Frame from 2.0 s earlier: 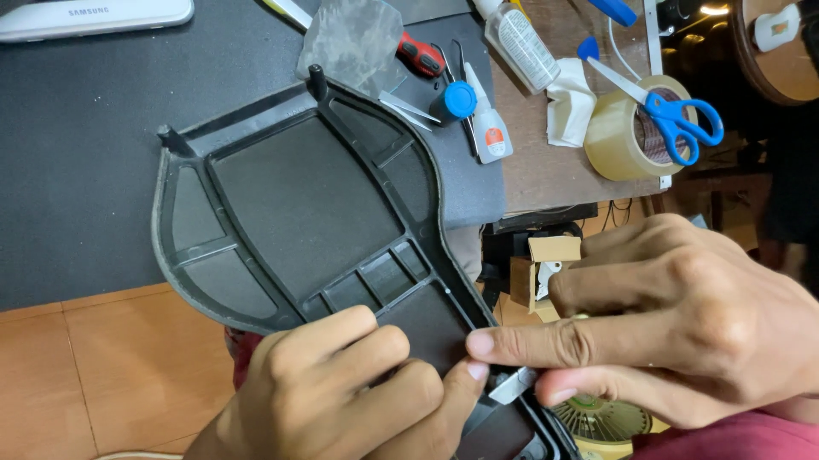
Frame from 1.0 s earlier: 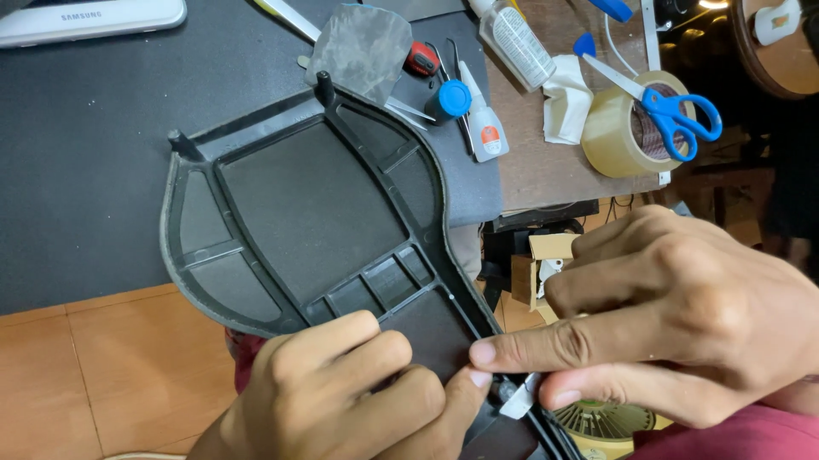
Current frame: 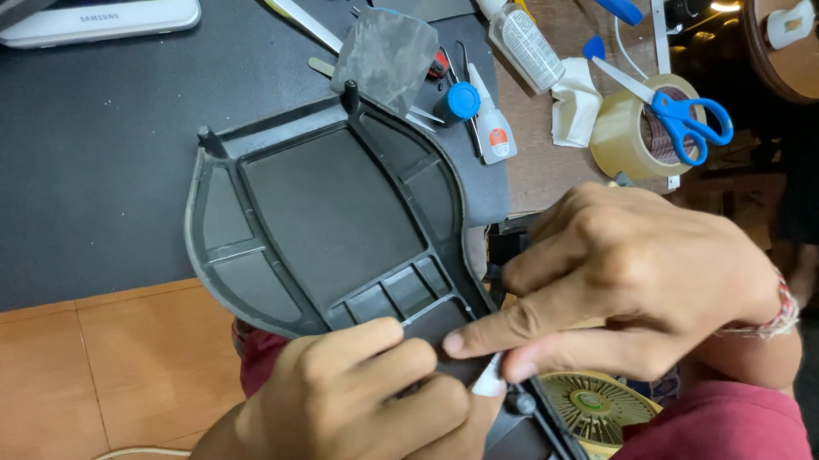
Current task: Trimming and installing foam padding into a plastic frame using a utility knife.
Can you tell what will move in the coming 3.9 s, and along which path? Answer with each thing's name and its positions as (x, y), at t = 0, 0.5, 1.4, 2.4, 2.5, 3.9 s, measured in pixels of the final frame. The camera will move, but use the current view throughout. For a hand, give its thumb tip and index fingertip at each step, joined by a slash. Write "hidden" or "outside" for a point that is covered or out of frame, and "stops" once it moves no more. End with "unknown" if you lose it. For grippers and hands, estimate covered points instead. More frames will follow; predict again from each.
black plastic frame with foam padding: (377, 262) (373, 266) (392, 249) (414, 242) (416, 241) (442, 245)
utility knife with cream handle: (495, 372) (556, 389) (589, 356) (617, 339) (618, 337) (658, 297)
worn gray sandpaper piece: (385, 60) (406, 76) (403, 77) (386, 70) stops
left hand: (493, 376)/(483, 394) (482, 384)/(479, 397) (488, 385)/(453, 413) (545, 327)/(508, 379) (551, 327)/(509, 376) (547, 336)/(500, 388)
right hand: (518, 381)/(442, 357) (571, 388)/(477, 381) (591, 364)/(548, 281) (610, 348)/(623, 323) (613, 347)/(608, 304) (686, 340)/(599, 246)

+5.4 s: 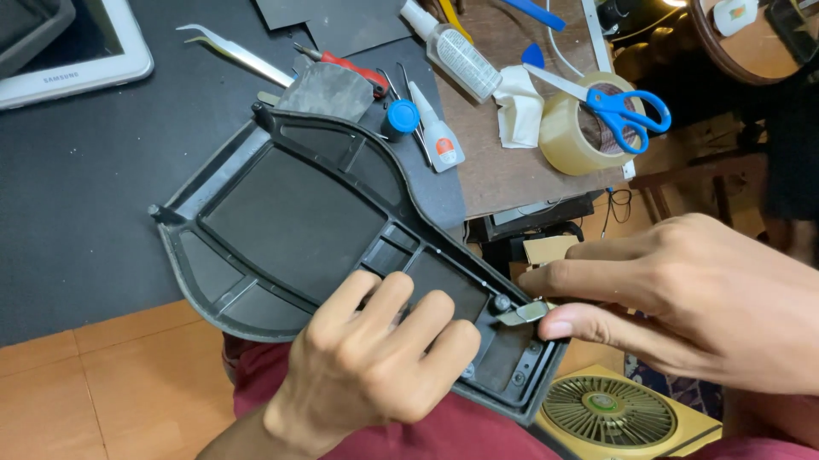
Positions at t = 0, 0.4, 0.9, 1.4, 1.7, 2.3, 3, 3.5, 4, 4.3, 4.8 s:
black plastic frame with foam padding: (348, 252) (338, 258) (316, 261) (299, 269) (299, 270) (298, 272) (308, 269) stops
utility knife with cream handle: (543, 308) (537, 308) (468, 329) (456, 348) (453, 350) (453, 350) (463, 349) (462, 352) (465, 350) (470, 349) (461, 349)
left hand: (446, 310)/(419, 367) (416, 334)/(389, 383) (387, 345)/(359, 393) (366, 353)/(343, 398) (366, 348)/(340, 399) (365, 349)/(341, 400) (374, 343)/(350, 402) (373, 343)/(350, 399) (378, 350)/(356, 402) stops
right hand: (552, 329)/(527, 303) (517, 333)/(531, 308) (482, 334)/(424, 337) (473, 349)/(407, 348) (468, 351)/(403, 351) (467, 350)/(404, 357) (486, 352)/(416, 346) (492, 356)/(420, 337) (492, 356)/(426, 344) (489, 354)/(425, 347) (486, 351)/(426, 348)

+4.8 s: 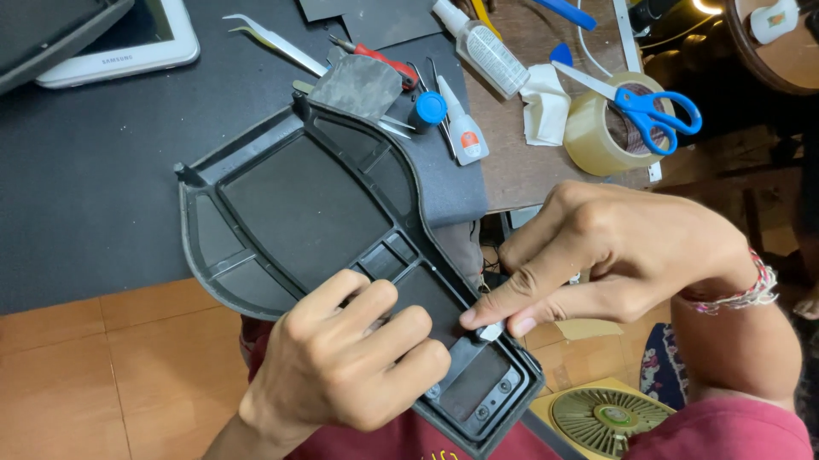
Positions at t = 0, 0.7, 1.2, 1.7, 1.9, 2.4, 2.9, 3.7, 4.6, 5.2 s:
black plastic frame with foam padding: (354, 248) (351, 255) (367, 248) (367, 247) (367, 246) (370, 246) (369, 248) (357, 236) (350, 240) (342, 232)
utility knife with cream handle: (494, 330) (545, 297) (540, 283) (538, 285) (538, 285) (535, 284) (539, 288) (525, 287) (529, 290) (515, 291)
left hand: (415, 327)/(388, 376) (470, 291)/(448, 350) (488, 273)/(473, 325) (484, 268)/(474, 320) (482, 267)/(472, 320) (486, 268)/(476, 318) (492, 275)/(473, 323) (447, 271)/(439, 328) (456, 272)/(443, 325) (437, 272)/(423, 328)
right hand: (518, 333)/(460, 327) (551, 318)/(517, 252) (546, 303)/(539, 244) (546, 304)/(536, 243) (547, 303)/(536, 243) (540, 302)/(536, 241) (545, 303)/(533, 251) (535, 294)/(531, 294) (532, 299)/(544, 300) (515, 300)/(556, 315)

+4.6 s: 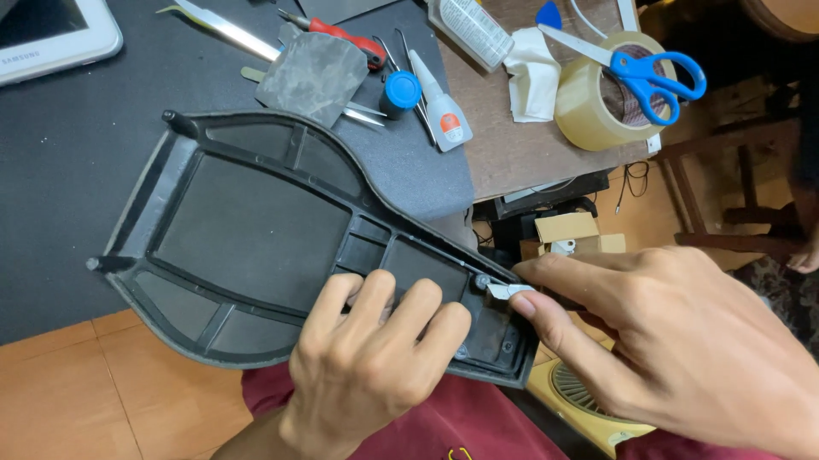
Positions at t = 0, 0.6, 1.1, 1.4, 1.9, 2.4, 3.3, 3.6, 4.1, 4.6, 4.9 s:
black plastic frame with foam padding: (307, 253) (296, 245) (273, 250) (291, 270) (287, 263) (284, 260) (275, 258) (275, 259) (272, 259) (269, 261) (266, 262)
utility knife with cream handle: (520, 293) (504, 295) (498, 271) (511, 261) (497, 274) (482, 266) (478, 265) (479, 263) (475, 264) stops
left hand: (431, 289)/(421, 349) (408, 292)/(396, 354) (399, 265)/(398, 323) (402, 264)/(424, 309) (423, 246)/(421, 294) (437, 240)/(420, 287) (431, 238)/(415, 285) (424, 238)/(414, 288) (425, 236)/(410, 289) (417, 243)/(407, 294) (425, 240)/(407, 287)
right hand: (523, 305)/(538, 301) (504, 306)/(551, 320) (489, 290)/(526, 273) (495, 264)/(517, 245) (472, 268)/(500, 226) (461, 263)/(498, 205) (457, 262)/(493, 212) (456, 260)/(492, 213) (453, 265)/(490, 215) (451, 264)/(487, 219) (450, 257)/(480, 220)

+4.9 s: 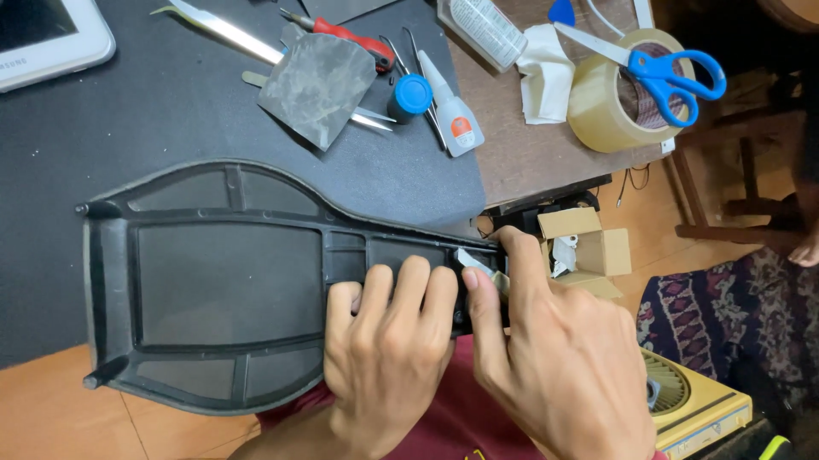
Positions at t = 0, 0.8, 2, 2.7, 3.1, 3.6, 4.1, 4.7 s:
black plastic frame with foam padding: (284, 289) (290, 290) (270, 282) (243, 280) (192, 246) (225, 326) (219, 266) (171, 283)
utility knife with cream handle: (496, 279) (539, 296) (500, 284) (451, 261) (440, 243) (481, 251) (445, 301) (473, 304)
left hand: (452, 265)/(432, 313) (436, 297)/(444, 308) (399, 307)/(440, 272) (342, 325)/(315, 266) (408, 368)/(367, 341) (381, 372)/(358, 391) (394, 372)/(391, 317) (367, 384)/(331, 306)
right hand: (474, 278)/(503, 238) (513, 305)/(512, 270) (474, 302)/(474, 282) (405, 277)/(439, 271) (403, 242)/(413, 257) (438, 288)/(448, 269) (394, 366)/(412, 320) (415, 312)/(385, 253)

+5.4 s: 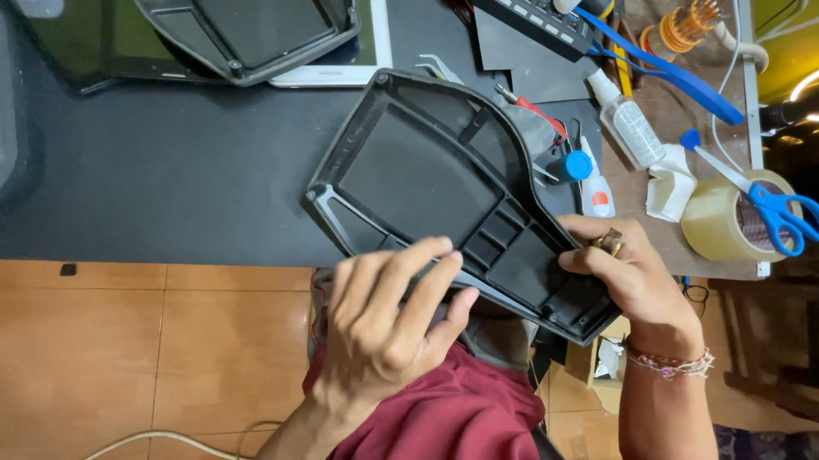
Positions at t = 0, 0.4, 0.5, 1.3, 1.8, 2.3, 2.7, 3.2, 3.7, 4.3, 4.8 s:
black plastic frame with foam padding: (450, 204) (449, 213) (450, 214) (465, 208) (508, 203) (571, 196) (561, 197) (505, 201) (518, 214) (553, 239) (579, 270)
utility knife with cream handle: (609, 241) (610, 245) (607, 241) (618, 237) (654, 238) (703, 277) (703, 265) (675, 276) (701, 274) (744, 311) (714, 333)
worn gray sandpaper piece: (530, 132) (530, 132) (530, 132) (530, 132) (530, 132) (530, 132) (530, 132) (525, 128) (536, 143) (544, 146) (560, 160)
left hand: (471, 282)/(454, 251) (473, 261)/(431, 190) (474, 258)/(432, 193) (539, 284)/(534, 275) (582, 253)/(599, 233) (701, 228)/(681, 244) (643, 210)/(702, 195) (600, 323)/(618, 228) (551, 284)/(645, 227) (598, 282)/(669, 253) (660, 318)/(674, 307)
right hand: (568, 257)/(552, 259) (563, 259)/(540, 256) (563, 259)/(547, 261) (564, 241)/(547, 224) (672, 226)/(621, 228) (714, 265)/(688, 273) (702, 264)/(675, 262) (645, 282)/(636, 243) (704, 275)/(666, 262) (763, 317)/(685, 294) (737, 336)/(677, 298)

